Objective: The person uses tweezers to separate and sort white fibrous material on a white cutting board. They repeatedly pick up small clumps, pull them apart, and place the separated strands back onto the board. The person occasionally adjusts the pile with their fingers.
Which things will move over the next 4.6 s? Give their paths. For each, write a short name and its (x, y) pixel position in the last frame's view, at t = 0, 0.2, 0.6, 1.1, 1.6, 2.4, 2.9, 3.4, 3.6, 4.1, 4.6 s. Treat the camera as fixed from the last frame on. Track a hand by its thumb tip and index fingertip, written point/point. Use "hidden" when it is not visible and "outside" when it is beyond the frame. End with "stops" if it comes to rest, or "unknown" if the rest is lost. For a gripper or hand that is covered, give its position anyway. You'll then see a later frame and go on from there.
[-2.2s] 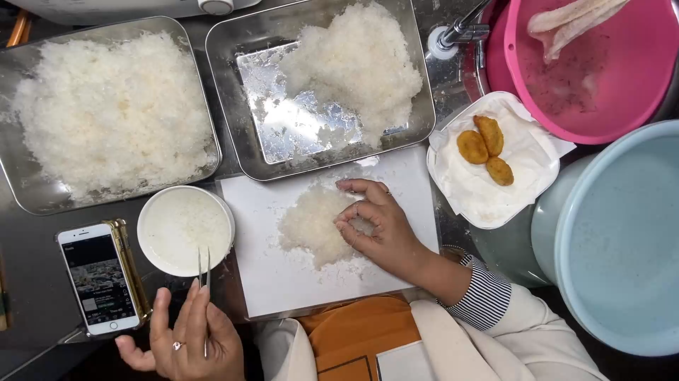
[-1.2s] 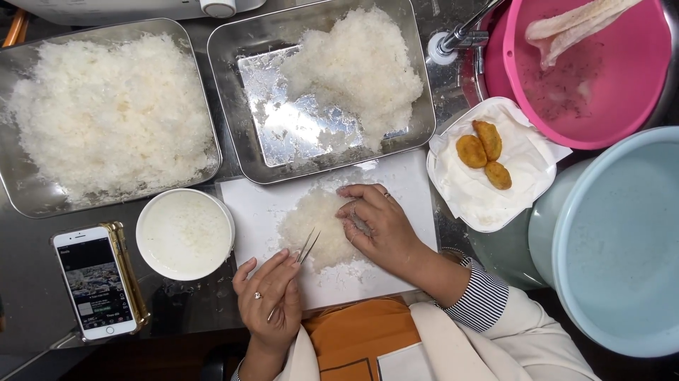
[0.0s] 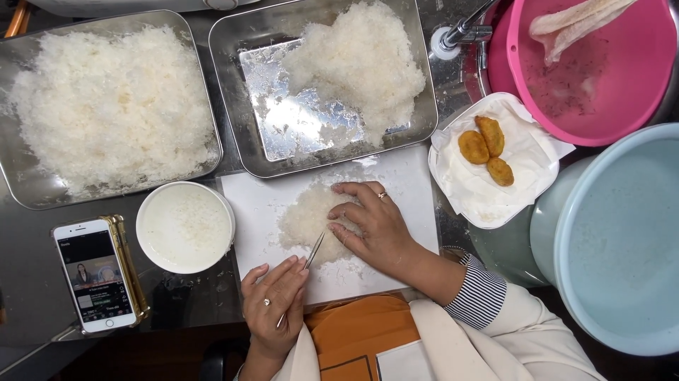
metal tweezers: (307, 265) (306, 266) (306, 264) (306, 265) (300, 264) (297, 261) (297, 260) (201, 291) (190, 290) (323, 259) (287, 265)
left hand: (296, 283)/(305, 273) (295, 287)/(304, 278) (294, 282)/(304, 272) (296, 280)/(306, 270) (288, 279)/(299, 271) (281, 277)/(293, 268) (282, 278)/(294, 268) (198, 310)/(200, 299) (189, 303)/(189, 291) (311, 276)/(325, 266) (282, 282)/(289, 270)
right hand: (331, 223)/(332, 215) (331, 223)/(332, 215) (331, 223)/(332, 215) (332, 223)/(332, 216) (335, 228)/(327, 212) (331, 233)/(330, 230) (330, 233)/(333, 228) (346, 216)/(342, 211) (348, 215)/(341, 204) (352, 212)/(341, 201) (360, 207)/(348, 199)

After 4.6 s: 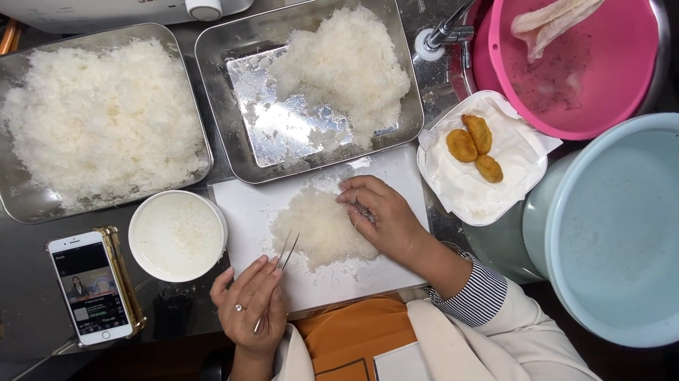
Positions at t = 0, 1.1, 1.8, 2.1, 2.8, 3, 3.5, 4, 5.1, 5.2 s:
metal tweezers: (279, 269) (309, 253) (303, 257) (270, 270) (262, 281) (315, 251) (279, 260) (309, 260) (282, 265) (285, 261)
left hand: (274, 286)/(281, 274) (299, 268)/(307, 255) (289, 276)/(300, 265) (256, 291)/(265, 280) (261, 295)/(263, 285) (307, 263)/(316, 255) (272, 277)/(277, 267) (302, 273)/(310, 261) (272, 282)/(281, 268) (274, 278)/(284, 266)
right hand: (351, 209)/(339, 201) (353, 208)/(341, 199) (340, 227)/(331, 211) (336, 240)/(337, 201) (351, 229)/(335, 201) (350, 222)/(337, 200) (350, 222)/(334, 201) (349, 217)/(332, 199) (327, 231)/(322, 213) (317, 236)/(319, 215)

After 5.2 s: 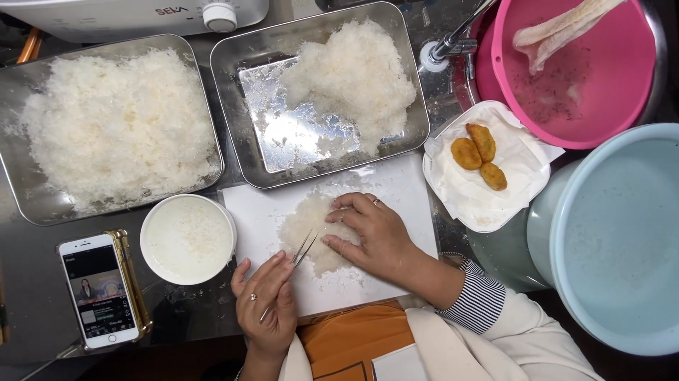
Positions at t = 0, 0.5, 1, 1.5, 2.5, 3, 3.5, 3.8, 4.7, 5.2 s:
metal tweezers: (294, 265) (300, 263) (306, 262) (307, 268) (308, 259) (301, 261) (298, 265) (299, 263) (301, 263) (292, 266)
left hand: (283, 281)/(293, 269) (293, 277)/(302, 268) (298, 276)/(307, 266) (298, 280)/(308, 270) (301, 273)/(309, 264) (289, 279)/(300, 270) (283, 282)/(296, 273) (284, 280)/(297, 272) (286, 281)/(299, 272) (277, 285)/(289, 274)
right hand: (325, 240)/(327, 219) (333, 227)/(337, 226) (334, 226)/(339, 226) (338, 228)/(337, 222) (338, 224)/(336, 211) (339, 225)/(335, 212) (329, 238)/(324, 224) (331, 234)/(327, 227) (331, 234)/(331, 231) (335, 230)/(335, 230)

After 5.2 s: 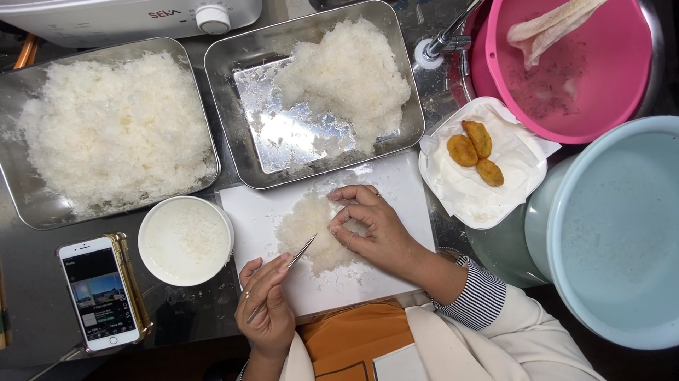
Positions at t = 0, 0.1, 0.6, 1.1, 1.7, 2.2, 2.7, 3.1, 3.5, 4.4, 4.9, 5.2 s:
metal tweezers: (290, 265) (273, 272) (200, 301) (301, 290) (311, 282) (310, 285) (305, 288) (311, 283) (311, 282) (309, 281) (295, 285) (217, 305)
left hand: (275, 284)/(287, 273) (260, 293)/(268, 282) (193, 315)/(201, 307) (292, 309)/(297, 297) (302, 300)/(310, 291) (302, 303)/(308, 294) (295, 305)/(303, 296) (299, 300)/(310, 289) (300, 299)/(310, 289) (297, 298)/(308, 288) (282, 303)/(293, 292) (206, 329)/(213, 313)
right hand: (332, 228)/(332, 228) (337, 225)/(336, 224) (333, 236)/(325, 225) (338, 260)/(329, 221) (346, 245)/(331, 219) (333, 246)/(331, 219) (339, 233)/(333, 218) (340, 232)/(333, 218) (340, 232)/(333, 217) (340, 231)/(333, 217) (336, 248)/(326, 234) (330, 256)/(325, 214)

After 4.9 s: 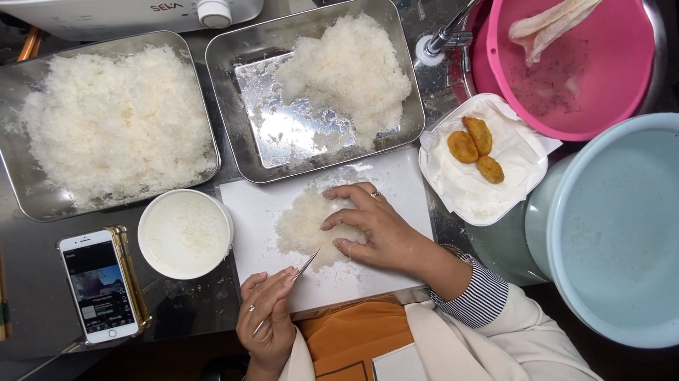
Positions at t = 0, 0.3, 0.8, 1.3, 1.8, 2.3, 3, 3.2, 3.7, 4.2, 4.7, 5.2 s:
metal tweezers: (294, 279) (215, 297) (212, 307) (250, 286) (253, 276) (232, 291) (228, 296) (232, 292) (237, 291) (238, 291) (236, 293) (254, 284)
small clump of white fibers: (314, 226) (315, 227) (308, 231) (309, 230) (318, 225) (309, 231) (298, 244) (329, 241) (335, 236) (326, 239) (321, 227) (333, 223)
left hand: (280, 297)/(292, 286) (204, 322)/(212, 306) (208, 326)/(213, 316) (244, 304)/(248, 290) (247, 293)/(254, 279) (223, 306)/(229, 291) (220, 311)/(225, 293) (222, 308)/(227, 293) (227, 304)/(231, 290) (227, 306)/(233, 289) (226, 305)/(231, 290) (246, 295)/(251, 280)
right hand: (335, 243)/(325, 229) (329, 251)/(324, 209) (319, 281)/(307, 210) (308, 279)/(290, 215) (323, 241)/(307, 223) (319, 254)/(325, 187) (296, 251)/(283, 236) (324, 247)/(312, 229) (348, 242)/(335, 213) (343, 260)/(334, 211) (326, 242)/(320, 202) (344, 214)/(334, 193)

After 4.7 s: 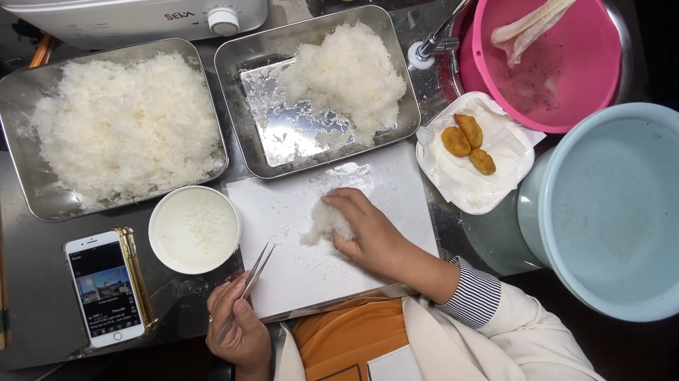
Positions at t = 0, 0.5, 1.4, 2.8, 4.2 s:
metal tweezers: (247, 288) (266, 278) (285, 266) (308, 251) (318, 244)
left hand: (239, 300)/(242, 286) (258, 289)/(263, 274) (276, 278)/(284, 267) (301, 267)/(308, 256) (313, 259)/(321, 247)
right hand: (333, 237)/(326, 199) (349, 209)/(339, 189) (357, 219)/(338, 193) (338, 235)/(333, 200) (356, 207)/(346, 188)

